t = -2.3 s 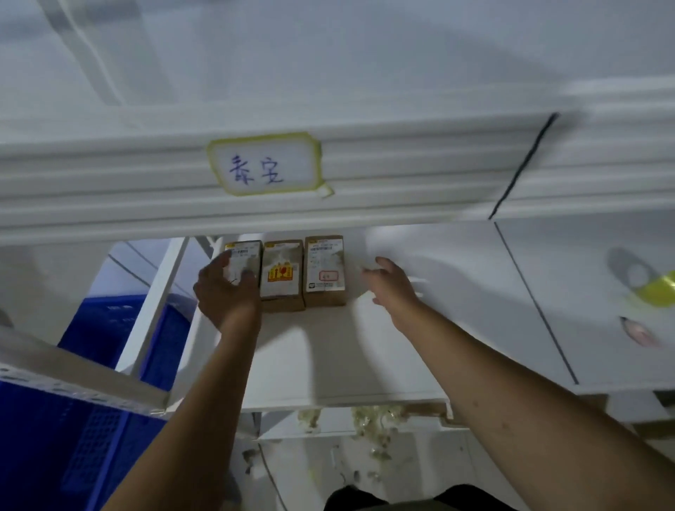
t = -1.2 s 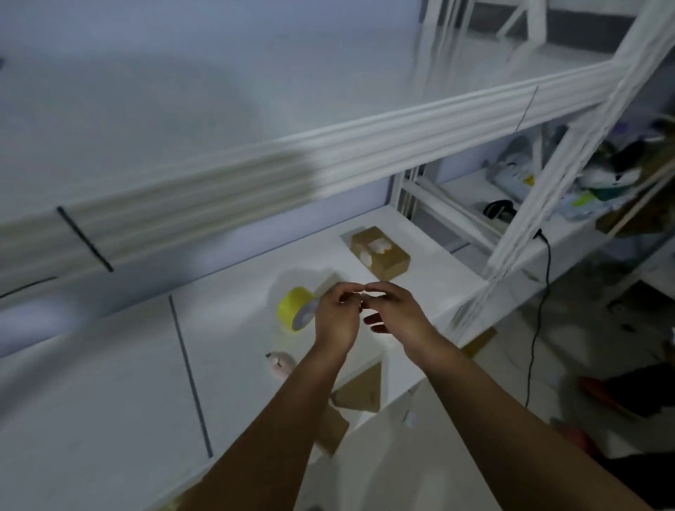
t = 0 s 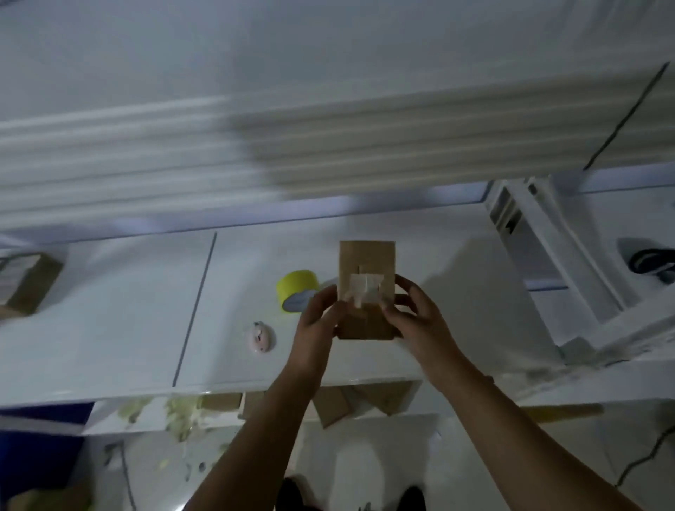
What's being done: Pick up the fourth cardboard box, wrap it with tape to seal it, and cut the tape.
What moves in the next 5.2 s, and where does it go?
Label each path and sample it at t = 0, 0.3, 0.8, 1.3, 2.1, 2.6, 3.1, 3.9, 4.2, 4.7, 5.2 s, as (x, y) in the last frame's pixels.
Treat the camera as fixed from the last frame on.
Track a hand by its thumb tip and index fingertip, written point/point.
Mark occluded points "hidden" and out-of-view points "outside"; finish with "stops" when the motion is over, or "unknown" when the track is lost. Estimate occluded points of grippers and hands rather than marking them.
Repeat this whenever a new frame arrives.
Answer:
small cardboard box with fragile sticker: (366, 290) (288, 325) (211, 324) (220, 311) (216, 312) (216, 312) (216, 312) (221, 308) (217, 312) (223, 308) (232, 302)
yellow tape roll: (298, 291) (298, 291) (298, 291) (294, 292) (311, 278) (258, 293) (246, 294) (243, 299) (244, 299) (255, 295) (291, 302)
left hand: (348, 298)/(348, 286) (274, 305)/(282, 304) (203, 321)/(211, 311) (207, 308)/(197, 298) (288, 284)/(293, 284) (194, 299)/(200, 297) (202, 289)/(200, 284) (200, 300)/(203, 292) (199, 315)/(196, 283) (211, 306)/(203, 275) (224, 299)/(214, 271)
right hand: (376, 298)/(384, 276) (290, 325)/(307, 311) (208, 316)/(239, 315) (265, 292)/(285, 285) (289, 276)/(300, 276) (240, 279)/(257, 284) (225, 280)/(243, 285) (228, 289)/(238, 294) (239, 281)/(244, 293) (238, 279)/(260, 279) (268, 290)/(283, 274)

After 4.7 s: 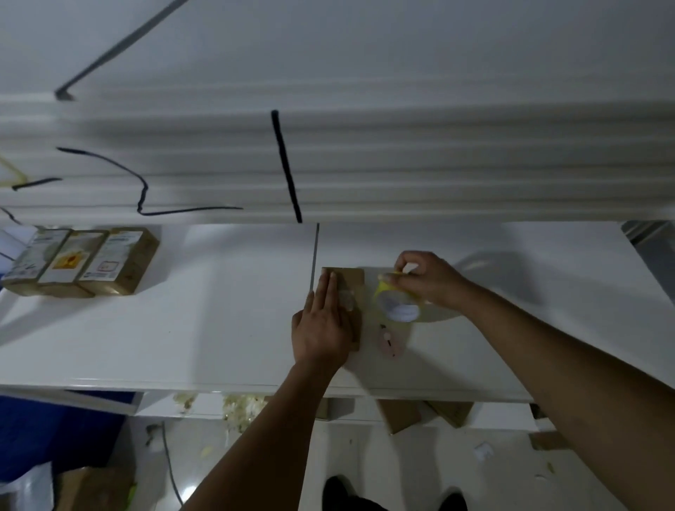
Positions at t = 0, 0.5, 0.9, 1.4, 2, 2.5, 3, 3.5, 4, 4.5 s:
small cardboard box with fragile sticker: (345, 307) (354, 301) (353, 300) (354, 301) (355, 299) (355, 299) (333, 313) (326, 327) (372, 303) (385, 298)
yellow tape roll: (399, 297) (422, 307) (425, 301) (428, 295) stops
small pink box cutter: (388, 340) (388, 340) (388, 340) (387, 344) (392, 309) (384, 316) (397, 333) hidden hidden hidden
left hand: (340, 304)/(330, 270) (353, 297)/(339, 266) (356, 296)/(339, 267) (353, 298)/(339, 268) (354, 297)/(339, 269) (353, 298)/(339, 269) (327, 312)/(314, 280) (323, 328)/(289, 305) (333, 292)/(336, 269) (339, 265)/(370, 268)
right hand: (383, 278)/(401, 281) (396, 292)/(407, 275) (392, 288)/(391, 262) (389, 342)/(407, 345) (388, 306)/(392, 313) (391, 319)/(391, 318) (394, 336)/(398, 329) (349, 311)/(352, 307) (403, 285)/(384, 292) (420, 269)/(391, 269)

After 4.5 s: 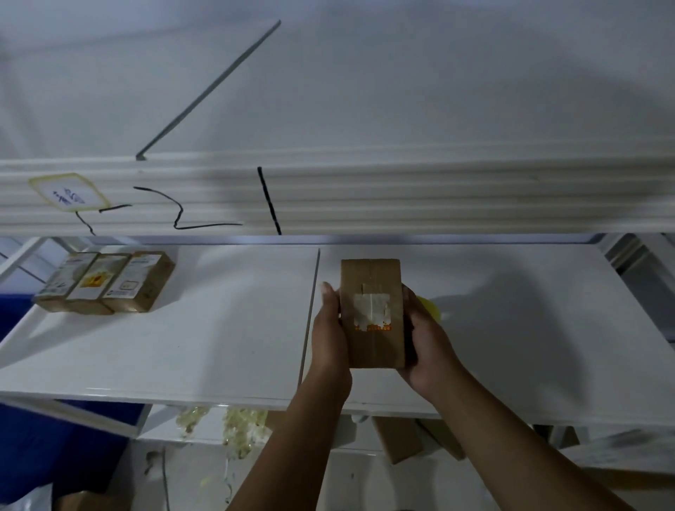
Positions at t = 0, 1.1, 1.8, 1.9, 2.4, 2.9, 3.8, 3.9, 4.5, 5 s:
small cardboard box with fragile sticker: (372, 313) (348, 333) (346, 330) (346, 330) (346, 330) (346, 330) (342, 298) (341, 297) (353, 322) (351, 321)
yellow tape roll: (428, 311) (428, 311) (434, 262) (426, 264) (400, 295) (389, 322) (389, 293) (389, 289) (406, 328) (403, 326)
left hand: (330, 283)/(359, 286) (337, 307)/(328, 327) (380, 254)/(396, 260) (390, 255)/(422, 271) (355, 304)/(362, 307) (300, 312)/(307, 311) (325, 296)/(333, 291) (320, 294)/(332, 292) (323, 301)/(360, 310) (359, 303)/(344, 304)
right hand: (403, 287)/(378, 288) (415, 308)/(427, 291) (440, 240)/(434, 229) (428, 253)/(421, 233) (400, 283)/(417, 295) (366, 311)/(388, 318) (383, 268)/(406, 291) (397, 275)/(421, 294) (387, 311)/(409, 333) (417, 296)/(397, 311)

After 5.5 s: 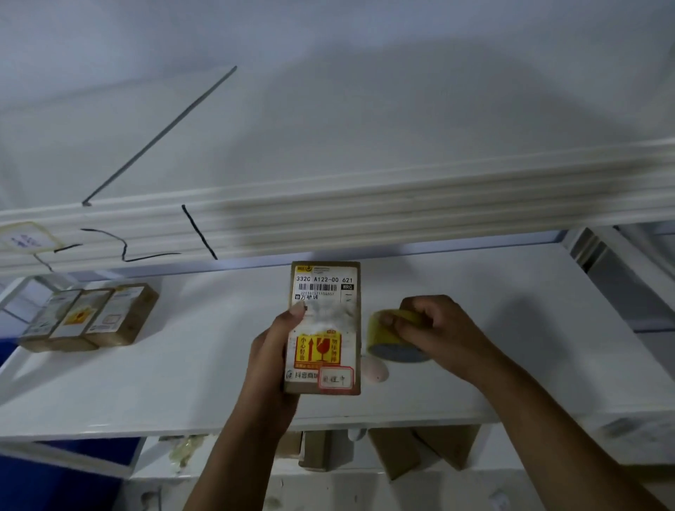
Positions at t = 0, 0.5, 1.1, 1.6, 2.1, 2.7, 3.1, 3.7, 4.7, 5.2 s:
small cardboard box with fragile sticker: (324, 328) (337, 338) (309, 329) (323, 327) (313, 331) (319, 325) (321, 327) (318, 327) (305, 331) (336, 337)
yellow tape roll: (399, 335) (387, 343) (399, 335) (379, 329) (416, 338) (404, 326) (397, 319) stops
small pink box cutter: (374, 369) (374, 369) (374, 369) (374, 369) (374, 369) (374, 369) (366, 363) (361, 326) hidden hidden
left hand: (299, 308)/(324, 307) (352, 323)/(330, 317) (302, 310)/(319, 310) (311, 308)/(315, 315) (306, 314)/(305, 325) (312, 309)/(315, 322) (312, 312)/(315, 327) (311, 311)/(315, 324) (287, 322)/(300, 315) (326, 326)/(326, 311)
right hand: (383, 319)/(413, 340) (368, 334)/(386, 346) (374, 318)/(413, 334) (349, 314)/(386, 328) (372, 327)/(404, 313) (365, 323)/(369, 301) (362, 355)/(373, 357) (353, 322)/(363, 332) (319, 316)/(325, 302) (359, 321)/(366, 313)

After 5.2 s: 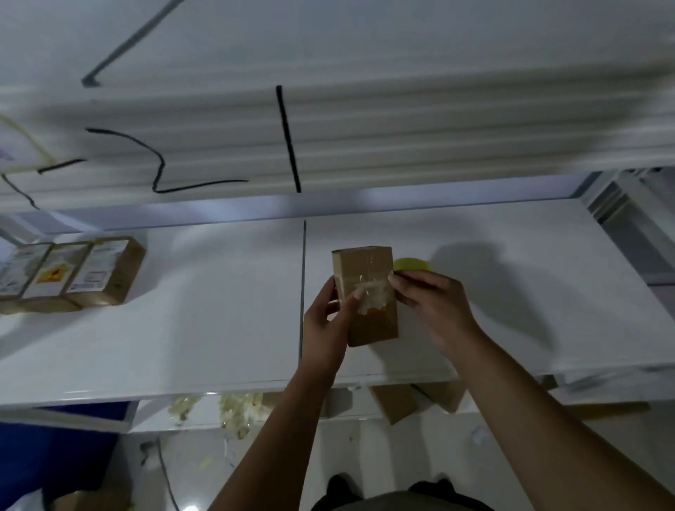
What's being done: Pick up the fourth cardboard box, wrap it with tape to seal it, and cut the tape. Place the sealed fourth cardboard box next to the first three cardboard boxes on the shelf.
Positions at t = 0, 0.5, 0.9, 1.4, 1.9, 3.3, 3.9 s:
small cardboard box with fragile sticker: (365, 295) (392, 284) (376, 283) (374, 274) (356, 298) (129, 281) (131, 267)
left hand: (357, 284)/(354, 268) (383, 267)/(378, 265) (366, 264)/(366, 275) (378, 280)/(355, 254) (308, 291)/(317, 281) (112, 310)/(113, 296) (115, 291)/(113, 303)
right hand: (391, 278)/(395, 270) (422, 276)/(414, 271) (399, 291)/(396, 266) (374, 307)/(400, 261) (368, 327)/(386, 285) (126, 300)/(154, 275) (134, 283)/(150, 263)

